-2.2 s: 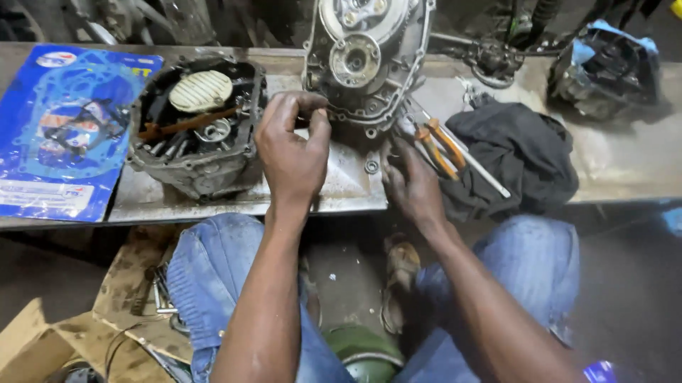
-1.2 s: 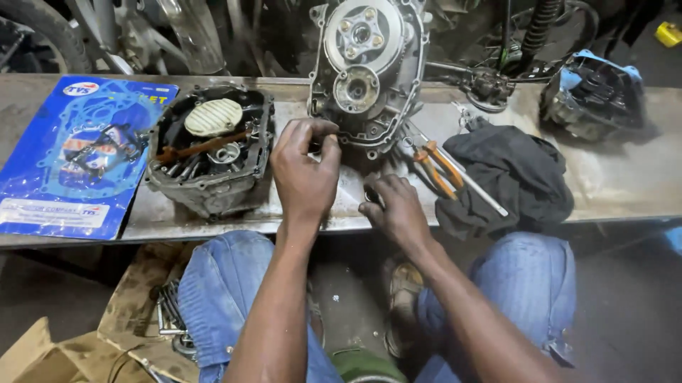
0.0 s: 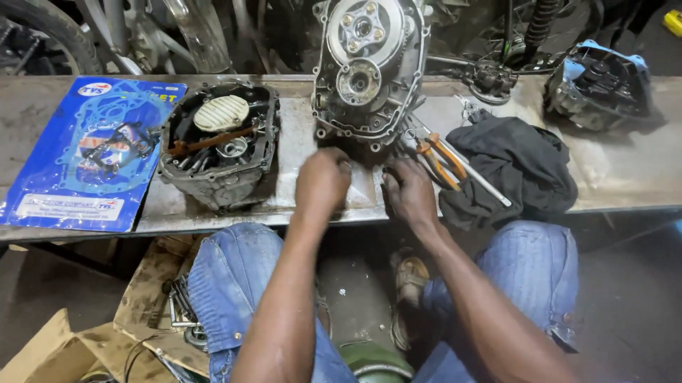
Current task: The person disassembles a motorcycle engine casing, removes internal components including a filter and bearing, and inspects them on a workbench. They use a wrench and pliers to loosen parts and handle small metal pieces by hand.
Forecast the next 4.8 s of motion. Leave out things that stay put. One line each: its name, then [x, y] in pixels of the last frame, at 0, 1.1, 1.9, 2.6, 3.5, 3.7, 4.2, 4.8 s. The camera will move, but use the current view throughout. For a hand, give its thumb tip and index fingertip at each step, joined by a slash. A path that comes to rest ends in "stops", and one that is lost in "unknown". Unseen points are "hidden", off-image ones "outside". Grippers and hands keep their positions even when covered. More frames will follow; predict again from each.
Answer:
small round metal bearing: hidden hidden hidden [358, 79] [393, 89] [394, 89] [382, 87] [390, 80]
wire ring with keys and washers: [467, 109] [467, 109] [467, 109] hidden [471, 77] [492, 56] hidden hidden
left hand: [348, 169]/[350, 161] [392, 173]/[371, 166] [378, 181]/[379, 165] [349, 83]/[350, 66] [392, 100]/[389, 71] [393, 99]/[390, 70] [381, 97]/[376, 68] [391, 94]/[382, 65]
right hand: [384, 176]/[384, 165] [393, 170]/[393, 162] [389, 150]/[383, 146] [425, 51]/[422, 42] [479, 68]/[481, 62] [496, 34]/[499, 25] [390, 79]/[387, 72] [398, 76]/[401, 77]

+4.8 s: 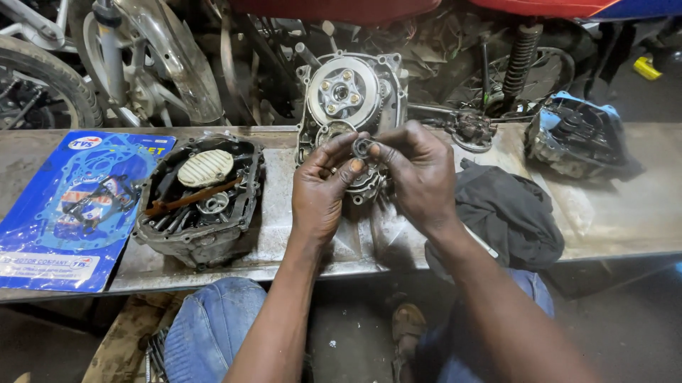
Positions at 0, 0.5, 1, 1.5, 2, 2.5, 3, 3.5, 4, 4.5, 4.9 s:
small round metal bearing: [362, 147] [353, 159] [351, 153] [357, 161] [366, 169] [360, 169] [330, 150] [344, 174] [342, 171] [340, 169] [339, 167]
wire ring with keys and washers: hidden hidden hidden hidden [377, 195] [369, 192] [402, 160] [389, 155] [383, 148] [360, 181] [358, 161]
left hand: [364, 160]/[355, 131] [349, 162]/[358, 138] [343, 155]/[353, 137] [358, 165]/[365, 149] [372, 173]/[380, 149] [364, 178]/[369, 156] [328, 153]/[339, 133] [375, 172]/[368, 155] [356, 157]/[363, 179] [340, 153]/[343, 182] [338, 167]/[345, 148]
right hand: [368, 145]/[371, 146] [362, 157]/[362, 154] [371, 165]/[356, 155] [366, 162]/[364, 158] [373, 158]/[377, 162] [361, 166]/[361, 171] [417, 125]/[415, 128] [411, 130]/[405, 133] [405, 130]/[401, 134] [351, 193]/[347, 152] [370, 159]/[364, 165]

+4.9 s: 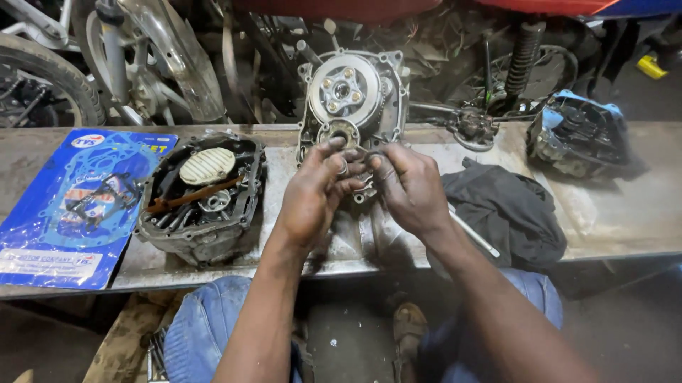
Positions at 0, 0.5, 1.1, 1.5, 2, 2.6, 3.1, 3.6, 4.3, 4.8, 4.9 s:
small round metal bearing: [341, 166] [341, 157] [354, 162] hidden hidden hidden hidden hidden hidden hidden hidden
wire ring with keys and washers: [360, 161] [362, 167] [364, 184] [393, 184] [388, 171] [383, 178] [373, 176] [367, 172] [360, 169] [359, 161] [358, 159]
left hand: [340, 166]/[347, 147] [343, 167]/[351, 134] [357, 162]/[368, 152] [324, 151]/[338, 150] [361, 160]/[372, 176] [369, 174]/[370, 187] [349, 158]/[352, 175] [344, 154]/[347, 167] [328, 150]/[333, 168] [335, 153]/[335, 170] [336, 153]/[337, 170]
right hand: [372, 158]/[367, 164] [364, 167]/[376, 179] [363, 167]/[358, 187] [386, 148]/[376, 164] [375, 143]/[373, 146] [384, 147]/[392, 141] [385, 152]/[385, 146] [373, 178]/[374, 137] [382, 171]/[370, 161] [381, 160]/[378, 147] [384, 155]/[381, 146]

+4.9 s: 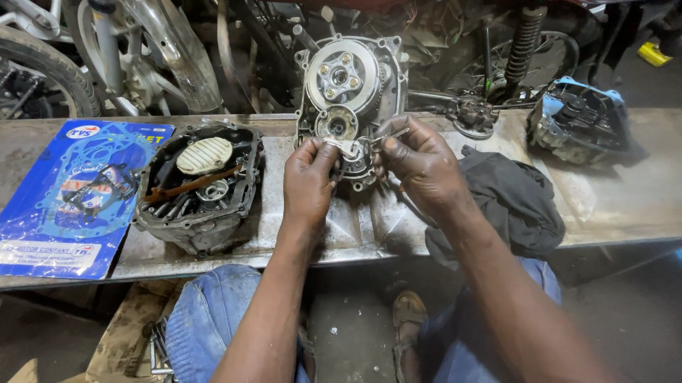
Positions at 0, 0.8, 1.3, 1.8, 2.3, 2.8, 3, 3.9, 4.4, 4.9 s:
wire ring with keys and washers: [357, 146] [370, 149] [364, 147] [365, 143] [365, 141] [367, 141] [368, 144] stops
left hand: [335, 140]/[335, 157] [347, 143]/[356, 139] [341, 142]/[346, 136] [355, 142]/[352, 133] [361, 149]/[348, 139] [360, 154]/[357, 145] [364, 149]/[363, 150] [367, 161]/[369, 160] [357, 151]/[363, 160] [361, 156]/[363, 154]
right hand: [383, 141]/[379, 133] [373, 151]/[374, 142] [361, 161]/[371, 134] [375, 147]/[373, 140] [372, 150]/[384, 148] [376, 142]/[381, 138] [374, 144]/[376, 143] [384, 143]/[376, 137] [382, 143]/[375, 135] [379, 142]/[377, 128]

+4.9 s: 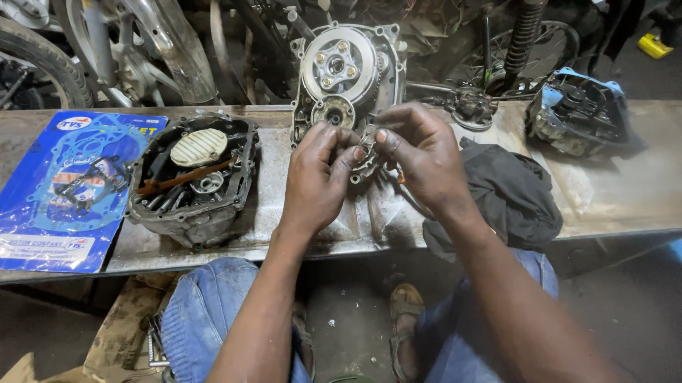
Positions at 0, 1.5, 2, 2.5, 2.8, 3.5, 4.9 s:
wire ring with keys and washers: [367, 139] [368, 138] [369, 140] [367, 137] [367, 136] [373, 141] [382, 157]
left hand: [358, 146]/[360, 145] [358, 140]/[358, 139] [368, 145]/[366, 149] [363, 140]/[364, 141] [363, 141]/[361, 139] [372, 147]/[370, 155] [381, 165]/[378, 174]
right hand: [377, 132]/[375, 118] [380, 137]/[377, 140] [377, 139]/[374, 138] [380, 139]/[374, 134] [385, 133]/[378, 131] [386, 132]/[378, 129] [390, 142]/[379, 144]

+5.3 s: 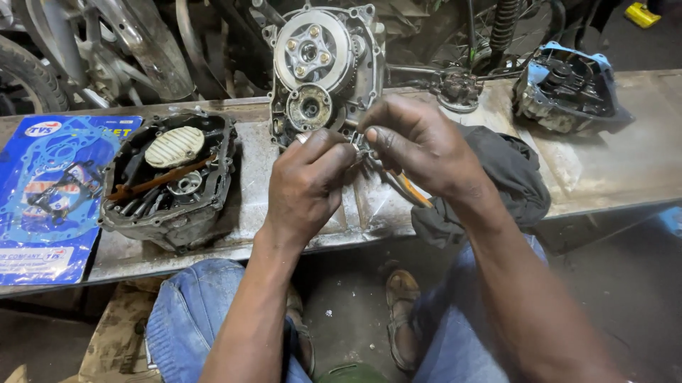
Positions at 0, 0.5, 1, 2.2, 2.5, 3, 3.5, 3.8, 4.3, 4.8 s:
wire ring with keys and washers: [359, 144] [343, 132] [344, 132] [348, 144] [345, 154] [352, 156] [352, 152] [350, 145] [346, 142] [339, 134]
left hand: [358, 155]/[354, 165] [344, 139]/[343, 151] [345, 144]/[344, 155] [350, 160]/[339, 167] [339, 156]/[337, 168] [342, 159]/[342, 171] [347, 158]/[343, 168] [347, 157]/[347, 163] [340, 146]/[341, 162] [333, 139]/[341, 155]
right hand: [367, 129]/[355, 130] [359, 125]/[350, 117] [356, 129]/[351, 127] [359, 142]/[355, 141] [355, 146]/[344, 144] [354, 141]/[337, 141] [358, 141]/[346, 137] [361, 134]/[345, 128] [364, 128]/[346, 120] [349, 144]/[347, 116]

